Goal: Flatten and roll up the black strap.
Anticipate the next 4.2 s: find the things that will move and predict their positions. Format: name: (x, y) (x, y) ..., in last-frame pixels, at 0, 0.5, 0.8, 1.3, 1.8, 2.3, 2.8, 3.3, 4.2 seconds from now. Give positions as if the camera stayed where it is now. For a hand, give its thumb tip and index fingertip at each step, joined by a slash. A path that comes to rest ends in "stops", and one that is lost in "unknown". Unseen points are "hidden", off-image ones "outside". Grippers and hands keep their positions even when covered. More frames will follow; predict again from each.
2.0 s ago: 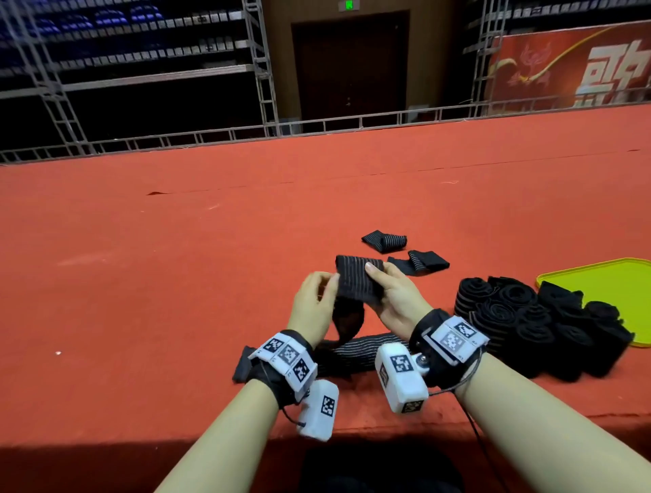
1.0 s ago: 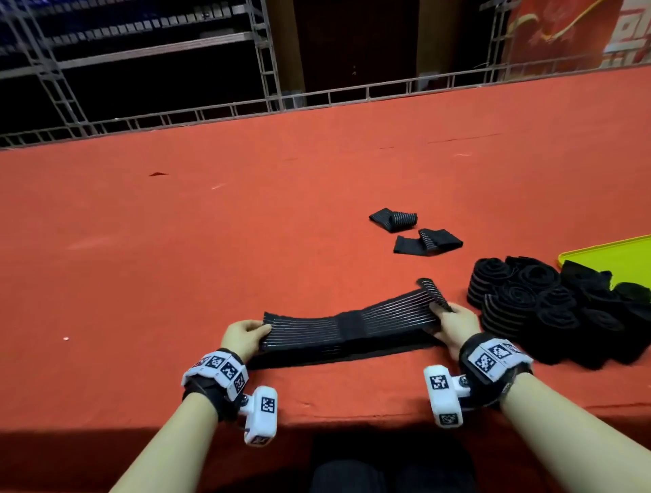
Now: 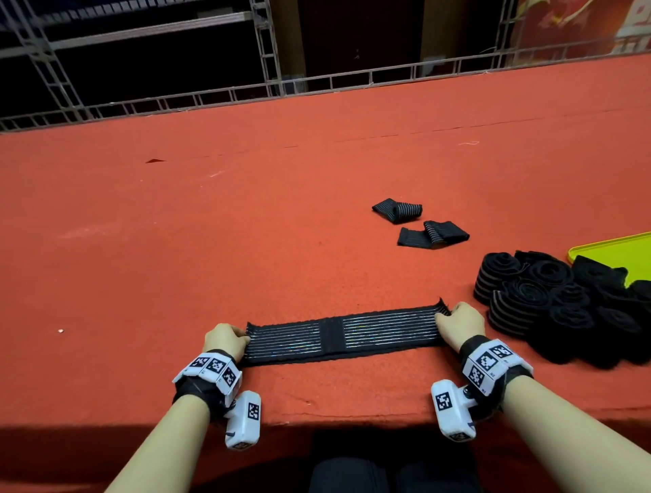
black striped strap: (344, 334) (341, 338) (341, 337) (342, 336) (341, 336) (341, 335) (342, 335) (341, 335) (331, 337)
left hand: (245, 337)/(245, 337) (241, 343)/(245, 339) (242, 345)/(244, 340) (243, 346)/(244, 344) (248, 345)/(242, 349) (255, 353)/(246, 357) (252, 350)/(230, 349) (257, 349)/(236, 359) (421, 317)/(428, 319)
right hand: (442, 315)/(448, 318) (442, 324)/(449, 323) (447, 322)/(449, 324) (444, 316)/(448, 317) (445, 319)/(453, 315) (433, 323)/(448, 322) (435, 316)/(446, 327) (443, 322)/(447, 322) (434, 316)/(431, 323)

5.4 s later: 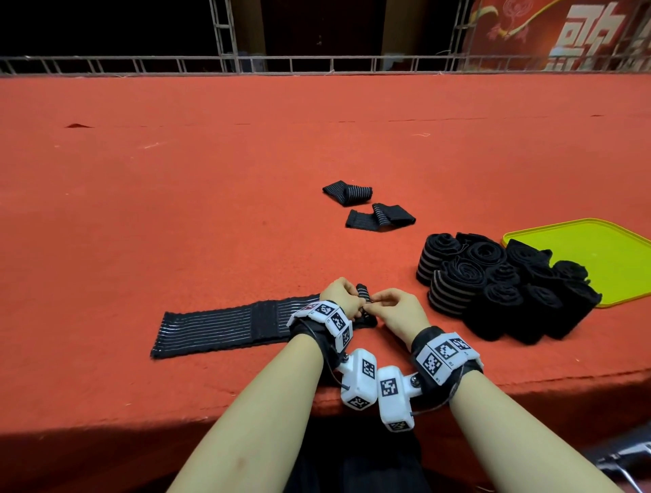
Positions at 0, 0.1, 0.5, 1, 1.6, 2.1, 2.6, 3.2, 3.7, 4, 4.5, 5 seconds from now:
black striped strap: (267, 321) (267, 321) (266, 321) (263, 322) (259, 322) (250, 323) (245, 323) (235, 324) (232, 324) (235, 322) (232, 324) (229, 324)
left hand: (360, 301)/(357, 296) (362, 301)/(358, 299) (372, 296)/(358, 305) (354, 306)/(344, 299) (348, 308)/(345, 311) (335, 309)/(334, 302) (337, 304)/(334, 301) (325, 298)/(316, 307) (322, 303)/(318, 303) (319, 306)/(310, 302) (328, 301)/(309, 313) (305, 312)/(298, 309)
right hand: (363, 307)/(370, 301) (363, 310)/(369, 301) (374, 304)/(371, 299) (357, 308)/(357, 304) (349, 313)/(353, 302) (338, 311)/(339, 306) (346, 312)/(341, 306) (320, 309)/(323, 306) (324, 305)/(326, 297) (310, 308)/(317, 305) (327, 309)/(322, 305) (307, 315)/(311, 312)

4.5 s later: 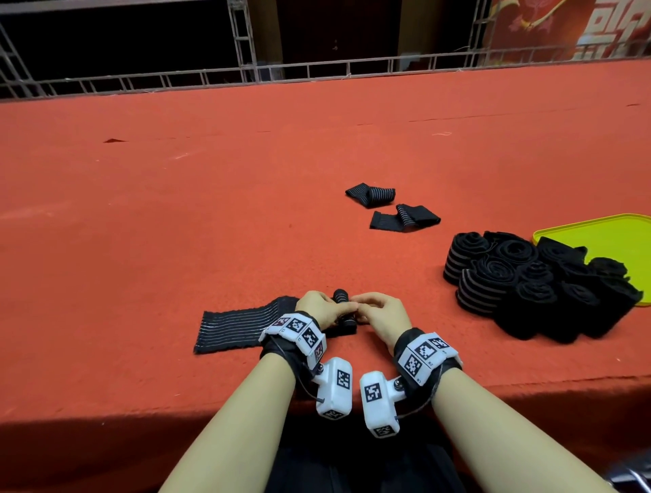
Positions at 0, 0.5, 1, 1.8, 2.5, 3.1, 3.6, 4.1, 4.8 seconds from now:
black striped strap: (267, 321) (264, 321) (262, 320) (254, 322) (284, 318) (304, 319) (319, 317) stops
left hand: (356, 300)/(339, 311) (334, 310)/(328, 307) (345, 309)/(325, 305) (313, 316)/(314, 311) (288, 318)/(278, 293) (279, 314)/(260, 310) (283, 307)/(273, 307) (284, 312)/(272, 300) (274, 323)/(270, 298)
right hand: (356, 307)/(351, 303) (337, 313)/(341, 310) (347, 318)/(336, 310) (320, 315)/(329, 307) (304, 312)/(320, 307) (343, 303)/(359, 299) (364, 304)/(379, 292) stops

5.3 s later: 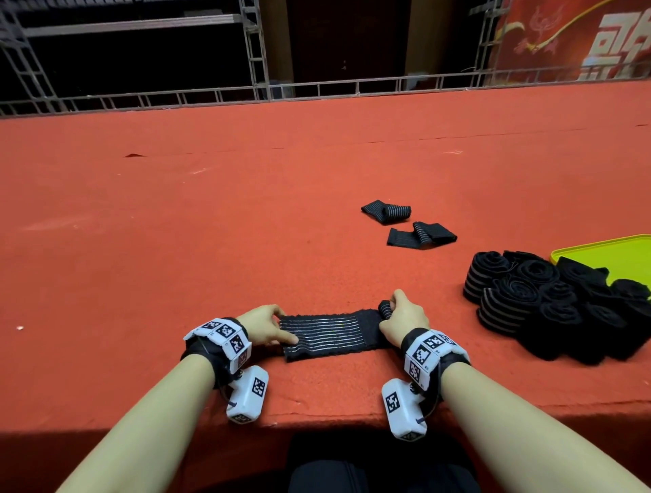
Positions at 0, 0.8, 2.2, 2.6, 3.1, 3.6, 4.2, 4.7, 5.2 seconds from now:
black striped strap: (336, 333) (333, 333) (321, 334) (312, 334) (305, 334) (300, 334) (297, 334) (290, 334) (283, 334)
left hand: (296, 340)/(287, 323) (285, 344)/(284, 320) (277, 334)/(279, 323) (279, 330)/(281, 325) (278, 328)/(278, 326) (280, 328)/(281, 325) (279, 327)/(282, 325) (275, 325)/(277, 321) (267, 324)/(272, 320)
right hand: (388, 323)/(390, 306) (386, 318)/(386, 308) (347, 326)/(366, 322) (338, 326)/(342, 329) (327, 329)/(333, 318) (312, 327)/(316, 316) (298, 332)/(313, 325) (288, 333)/(303, 317) (275, 334)/(291, 333)

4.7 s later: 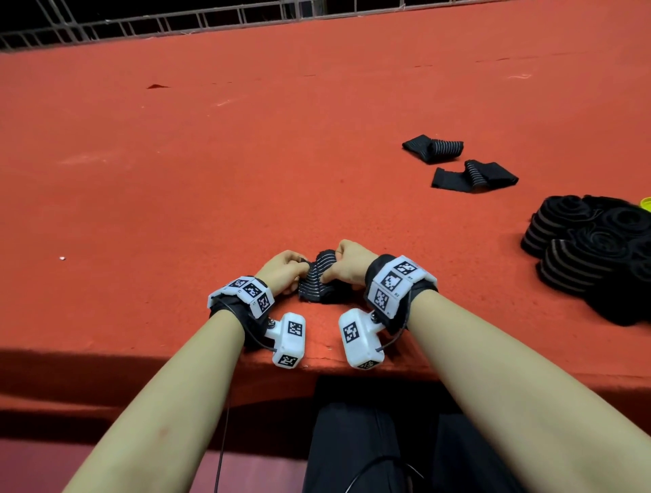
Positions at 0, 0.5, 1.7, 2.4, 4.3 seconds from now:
black striped strap: (320, 278) (314, 278) (453, 249) (585, 283) hidden
left hand: (305, 268)/(307, 264) (296, 267)/(301, 263) (464, 263)/(450, 237) (600, 294)/(589, 263) (351, 217)/(369, 216)
right hand: (319, 277)/(335, 261) (306, 278)/(322, 278) (429, 265)/(430, 259) (566, 307)/(597, 310) (458, 175)/(456, 178)

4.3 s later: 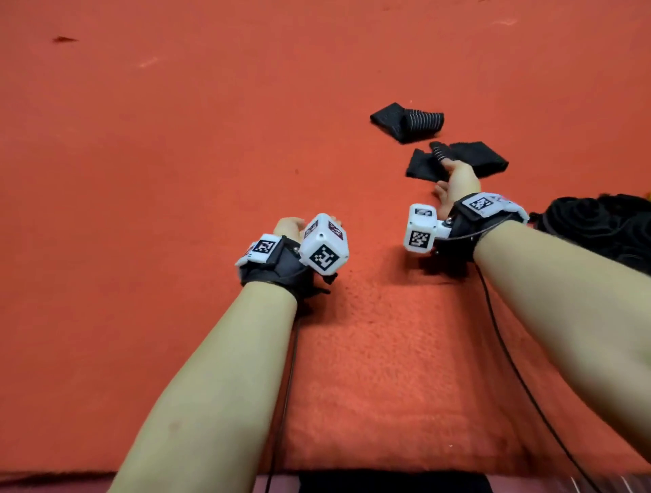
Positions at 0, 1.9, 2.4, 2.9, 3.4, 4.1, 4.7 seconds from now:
black striped strap: (456, 162) (363, 301) (362, 303) (360, 310) stops
left hand: (306, 226)/(329, 224) (216, 301)/(223, 314) (221, 310)/(226, 302) (213, 312)/(215, 301) (203, 276)/(207, 266) (319, 200)/(323, 190) (308, 194)/(317, 194)
right hand: (440, 164)/(437, 167) (488, 286)/(478, 286) (489, 291)/(488, 283) (515, 293)/(493, 297) (526, 254)/(515, 234) (421, 124)/(420, 119) (400, 146)/(389, 148)

